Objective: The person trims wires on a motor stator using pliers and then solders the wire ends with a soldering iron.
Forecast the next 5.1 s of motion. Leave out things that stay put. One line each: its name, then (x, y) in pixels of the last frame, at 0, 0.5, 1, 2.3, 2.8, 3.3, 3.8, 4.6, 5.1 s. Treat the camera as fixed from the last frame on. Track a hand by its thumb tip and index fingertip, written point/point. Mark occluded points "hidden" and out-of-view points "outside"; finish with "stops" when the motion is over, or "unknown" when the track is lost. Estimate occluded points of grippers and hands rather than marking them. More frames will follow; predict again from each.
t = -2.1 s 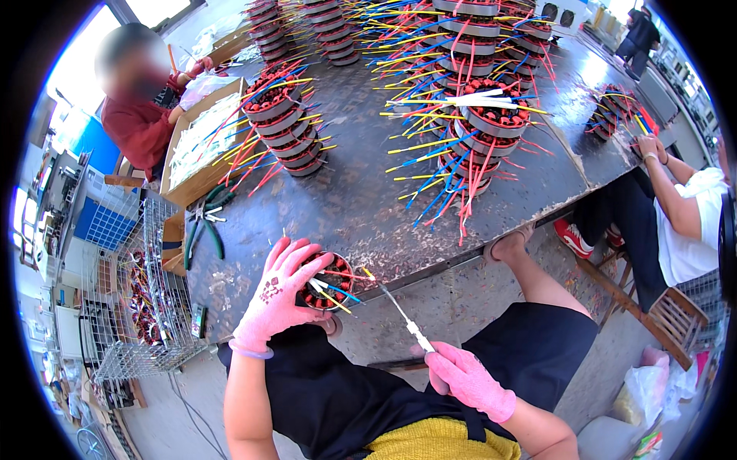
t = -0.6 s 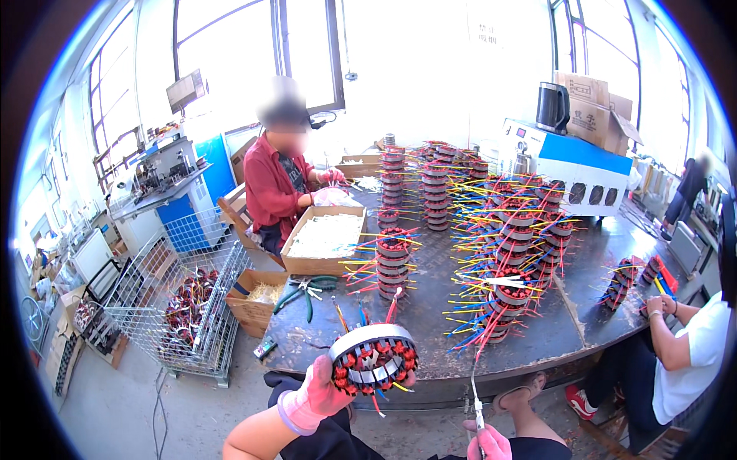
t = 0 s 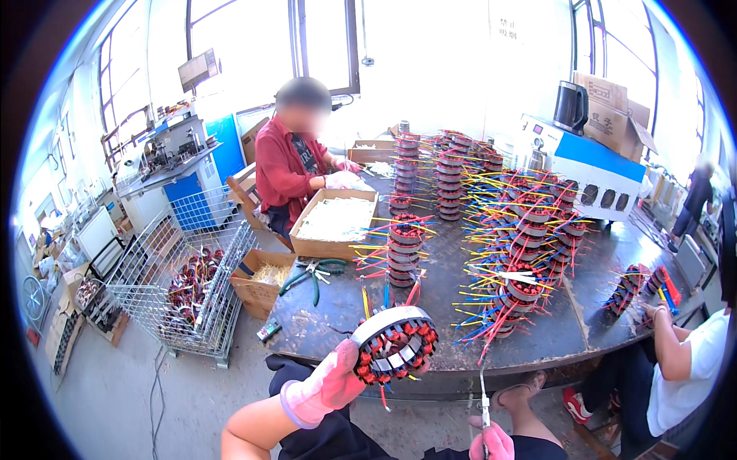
motor stator with red coils and colored wires: (394, 345) (409, 350) (409, 345) (403, 223) stops
motor stator with red coils and colored wires: (523, 285) (523, 285) (523, 285) (523, 285) (523, 285) (523, 285) (523, 285) (517, 280) (386, 339)
slim soldering torch with white handle: (486, 411) (486, 412) (488, 412) (529, 386) (525, 389) (525, 391) (538, 392) (547, 403) (462, 414)
left hand: (342, 344)/(402, 319) (376, 360)/(404, 320) (374, 359)/(399, 315) (407, 239)/(406, 200) (407, 235)/(408, 198) (406, 238)/(403, 200) (480, 273)/(485, 237) (522, 305)/(519, 251) (390, 365)/(392, 316)
right hand: (490, 426)/(481, 447) (491, 428)/(483, 449) (492, 428)/(485, 449) (531, 404)/(514, 400) (528, 407)/(510, 398) (526, 411)/(506, 408) (541, 411)/(521, 405) (547, 421)/(528, 412) (465, 431)/(451, 427)

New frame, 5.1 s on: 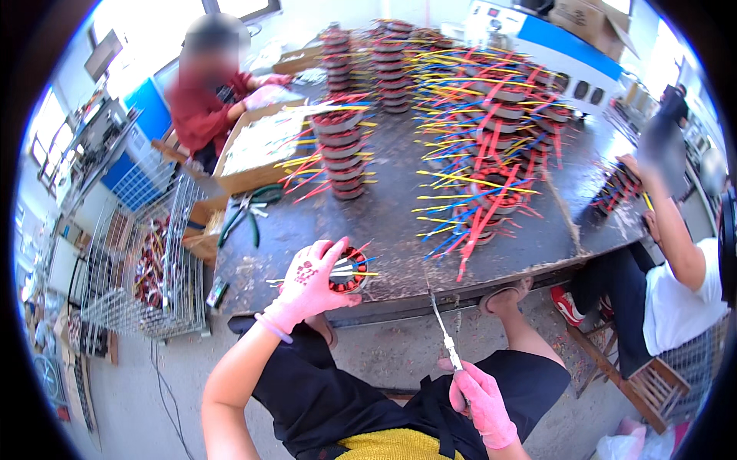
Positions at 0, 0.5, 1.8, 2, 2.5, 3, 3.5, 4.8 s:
slim soldering torch with white handle: (451, 350) (433, 346) (404, 355) stops
right hand: (459, 373)/(442, 366) (439, 367)/(426, 360) (409, 373)/(396, 371) stops

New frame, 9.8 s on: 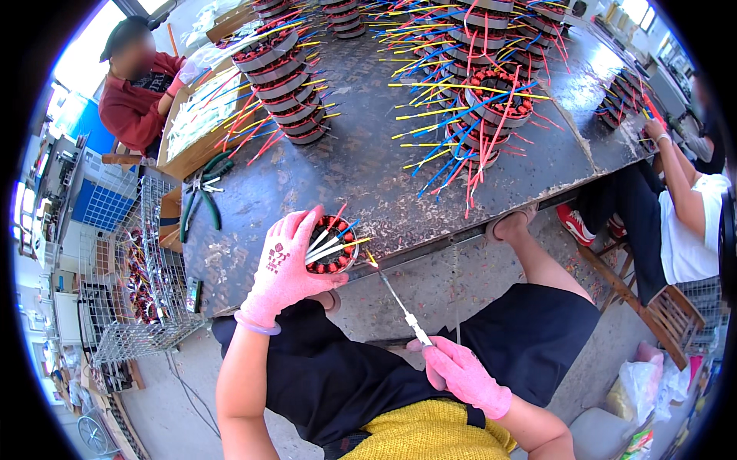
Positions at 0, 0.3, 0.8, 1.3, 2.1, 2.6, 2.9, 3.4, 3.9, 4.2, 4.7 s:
motor stator with red coils and colored wires: (329, 245) (329, 245) (295, 235) (306, 268) (309, 293) (315, 307) (304, 307) (298, 307) (297, 312) (247, 325) (251, 318)
slim soldering torch with white handle: (415, 328) (415, 328) (446, 312) (459, 300) (458, 302) (456, 302) (454, 303) (452, 301) stops

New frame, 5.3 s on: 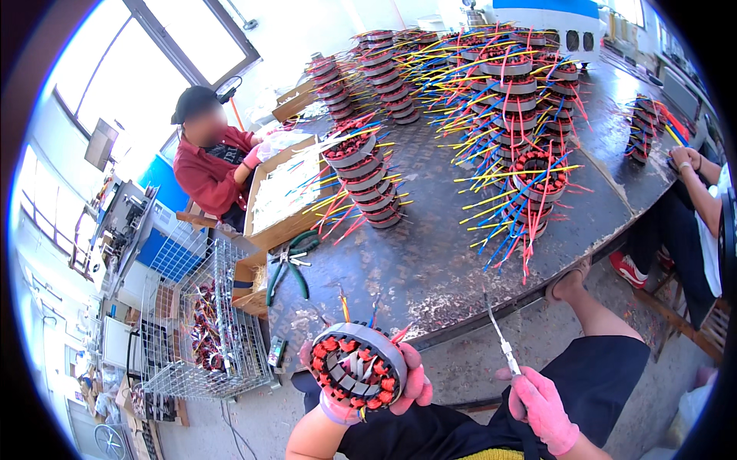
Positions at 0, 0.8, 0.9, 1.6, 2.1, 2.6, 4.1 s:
motor stator with red coils and colored wires: (357, 366) (376, 371) (378, 370) (374, 383) (362, 392) (392, 359) (410, 322)
slim soldering torch with white handle: (509, 355) (511, 356) (512, 357) (509, 355) (512, 356) (512, 355) (495, 377)
left hand: (286, 350)/(408, 356) (295, 352)/(420, 355) (295, 352)/(424, 353) (309, 368)/(425, 384) (383, 401)/(408, 413) (337, 355)/(408, 327) (408, 351)/(411, 291)
right hand: (518, 379)/(500, 379) (519, 379)/(501, 379) (519, 378)/(501, 378) (520, 376)/(501, 378) (519, 376)/(518, 395) (519, 379)/(503, 375) (503, 396)/(489, 395)

